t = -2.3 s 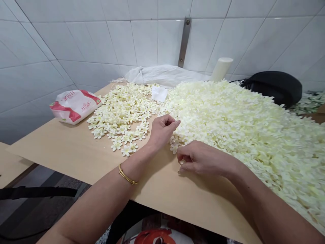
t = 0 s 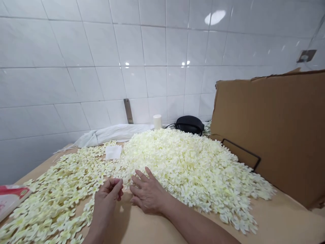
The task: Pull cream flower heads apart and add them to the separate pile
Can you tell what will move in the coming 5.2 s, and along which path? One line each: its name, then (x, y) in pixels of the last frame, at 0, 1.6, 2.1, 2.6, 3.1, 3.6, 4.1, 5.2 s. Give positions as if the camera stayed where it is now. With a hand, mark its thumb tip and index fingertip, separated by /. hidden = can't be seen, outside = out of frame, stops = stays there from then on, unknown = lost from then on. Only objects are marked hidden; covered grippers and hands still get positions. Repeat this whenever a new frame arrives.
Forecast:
cream flower head: hidden hidden (120, 210) (123, 221) outside (88, 232) (101, 215) (131, 199)
right hand: (129, 203)/(129, 189) (125, 223)/(123, 217) (121, 216)/(122, 232) (125, 218)/(133, 240) (113, 232)/(110, 216) (136, 210)/(127, 206) (101, 211)/(95, 235) (140, 201)/(133, 198)

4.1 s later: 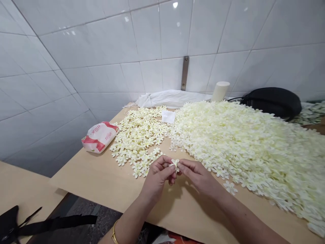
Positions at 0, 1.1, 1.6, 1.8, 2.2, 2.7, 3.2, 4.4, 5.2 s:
cream flower head: (175, 165) (200, 163) (208, 140) (214, 133) (217, 137) (211, 140) (207, 139) (213, 145) (205, 143)
left hand: (175, 164)/(171, 164) (202, 159)/(198, 164) (214, 143)/(208, 145) (220, 133)/(210, 136) (220, 135)/(208, 141) (212, 137)/(206, 143) (208, 137)/(201, 141) (212, 139)/(207, 144) (203, 135)/(204, 143)
right hand: (177, 163)/(173, 176) (210, 169)/(200, 163) (212, 139)/(213, 150) (216, 131)/(219, 143) (215, 131)/(220, 143) (215, 138)/(217, 149) (209, 135)/(214, 149) (212, 145)/(213, 151) (210, 146)/(204, 140)

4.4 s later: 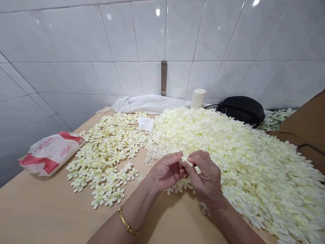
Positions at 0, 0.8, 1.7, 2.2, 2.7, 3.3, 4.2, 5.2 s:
cream flower head: (186, 161) (179, 157) (183, 155) (185, 157) (185, 158) (184, 157) (183, 157) (181, 155)
left hand: (185, 154)/(181, 159) (178, 147)/(179, 156) (184, 153)/(180, 157) (187, 155)/(183, 157) (188, 155)/(181, 156) (188, 158)/(181, 158) (187, 160)/(187, 163) (185, 156)/(183, 160)
right hand: (185, 161)/(186, 168) (184, 161)/(178, 154) (187, 156)/(182, 150) (191, 155)/(186, 160) (188, 156)/(183, 160) (187, 156)/(185, 165) (187, 156)/(183, 166) (190, 157)/(180, 155)

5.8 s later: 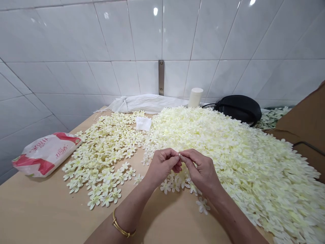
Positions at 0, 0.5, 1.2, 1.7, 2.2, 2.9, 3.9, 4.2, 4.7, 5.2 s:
cream flower head: (179, 155) (180, 158) (179, 183) (177, 205) (177, 205) (177, 205) (166, 173) (176, 171) (179, 170) (170, 168)
left hand: (182, 158)/(181, 162) (181, 159)/(180, 163) (155, 190)/(153, 198) (160, 200)/(156, 206) (181, 199)/(173, 201) (179, 213)/(177, 208) (171, 166)/(165, 170) (176, 168)/(174, 187) (176, 180)/(182, 168) (172, 170)/(171, 174)
right hand: (183, 157)/(175, 156) (182, 156)/(175, 158) (185, 180)/(181, 187) (176, 197)/(178, 205) (179, 194)/(179, 205) (209, 166)/(219, 179) (168, 166)/(171, 177) (175, 162)/(180, 177) (175, 162)/(179, 176) (173, 165)/(170, 173)

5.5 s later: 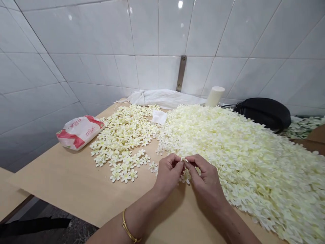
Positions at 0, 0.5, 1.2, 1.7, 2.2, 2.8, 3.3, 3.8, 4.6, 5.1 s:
left hand: (186, 162)/(183, 168) (185, 159)/(183, 157) (183, 156)/(179, 161) (186, 158)/(181, 162) (188, 159)/(185, 161) (185, 158)/(186, 159) (181, 157)/(187, 167) (182, 157)/(180, 159) (186, 157)/(185, 164) (179, 152)/(180, 161)
right hand: (189, 163)/(183, 164) (189, 159)/(186, 160) (191, 163)/(183, 159) (189, 161)/(184, 161) (188, 162)/(184, 158) (185, 167)/(179, 159) (190, 165)/(188, 171) (187, 163)/(180, 160) (188, 162)/(181, 161) (188, 165)/(182, 169)

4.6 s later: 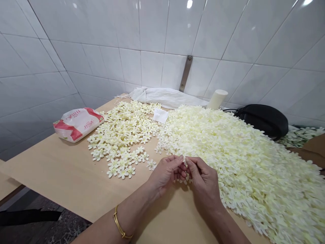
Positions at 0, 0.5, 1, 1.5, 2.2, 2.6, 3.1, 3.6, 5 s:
cream flower head: (184, 161) (183, 161) (183, 199) (183, 199) (184, 182) (188, 159) (181, 158) (183, 158) (175, 154)
left hand: (186, 157)/(185, 165) (179, 152)/(180, 161) (185, 160)/(181, 162) (169, 146)/(166, 150) (159, 166)/(160, 172) (190, 155)/(188, 163) (180, 156)/(180, 156) (185, 158)/(180, 163) (179, 153)/(175, 155)
right hand: (188, 162)/(181, 161) (188, 165)/(181, 169) (187, 164)/(183, 174) (199, 216)/(195, 212) (182, 182)/(183, 195) (190, 155)/(185, 161) (187, 155)/(188, 168) (186, 154)/(188, 168) (180, 154)/(175, 153)

